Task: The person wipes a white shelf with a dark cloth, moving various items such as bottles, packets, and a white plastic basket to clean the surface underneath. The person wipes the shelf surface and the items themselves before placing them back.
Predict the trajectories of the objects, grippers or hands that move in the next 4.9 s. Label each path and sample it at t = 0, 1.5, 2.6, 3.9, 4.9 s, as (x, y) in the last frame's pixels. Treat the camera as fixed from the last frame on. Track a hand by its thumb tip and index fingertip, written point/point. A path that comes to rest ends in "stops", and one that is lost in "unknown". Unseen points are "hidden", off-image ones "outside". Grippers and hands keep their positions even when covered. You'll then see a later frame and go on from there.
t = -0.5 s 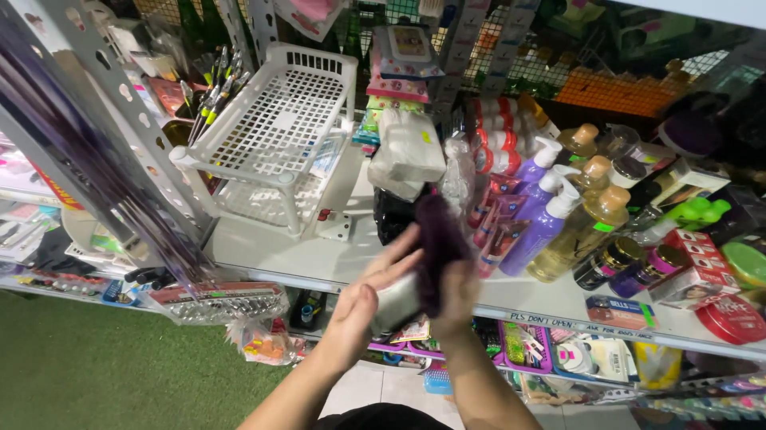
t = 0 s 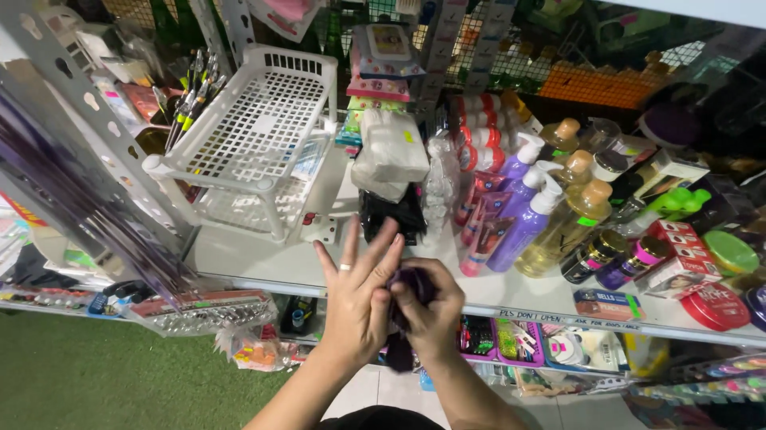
dark purple cloth: (407, 305) (441, 293) (395, 263) (440, 278) (373, 328)
small white card packet with dark red spots: (318, 227) (309, 216) (404, 274) hidden (393, 120)
left hand: (388, 285)/(405, 240) (345, 233)/(332, 212) (394, 278)/(392, 230) (394, 123)/(403, 109) (364, 305)/(367, 288)
right hand: (394, 287)/(401, 265) (481, 294)/(447, 268) (438, 284)/(408, 242) (414, 304)/(424, 272) (371, 341)/(374, 303)

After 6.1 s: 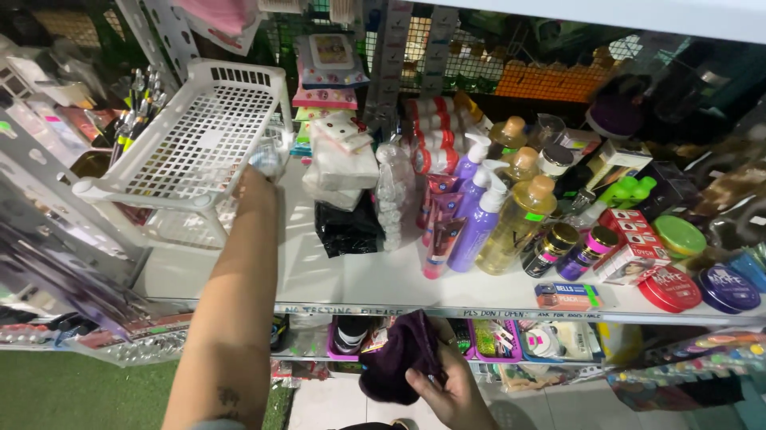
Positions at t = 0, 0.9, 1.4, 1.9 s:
dark purple cloth: (401, 356) (358, 344) (348, 318) (301, 368)
white packet with blue flower print: (267, 159) (284, 273) (281, 315) (296, 294)
left hand: (272, 165)/(269, 160) (269, 294)/(279, 272) (271, 323)/(289, 308) (268, 352)/(304, 319)
right hand: (411, 374)/(410, 334) (372, 356)/(370, 310) (361, 319)/(364, 284) outside/(307, 346)

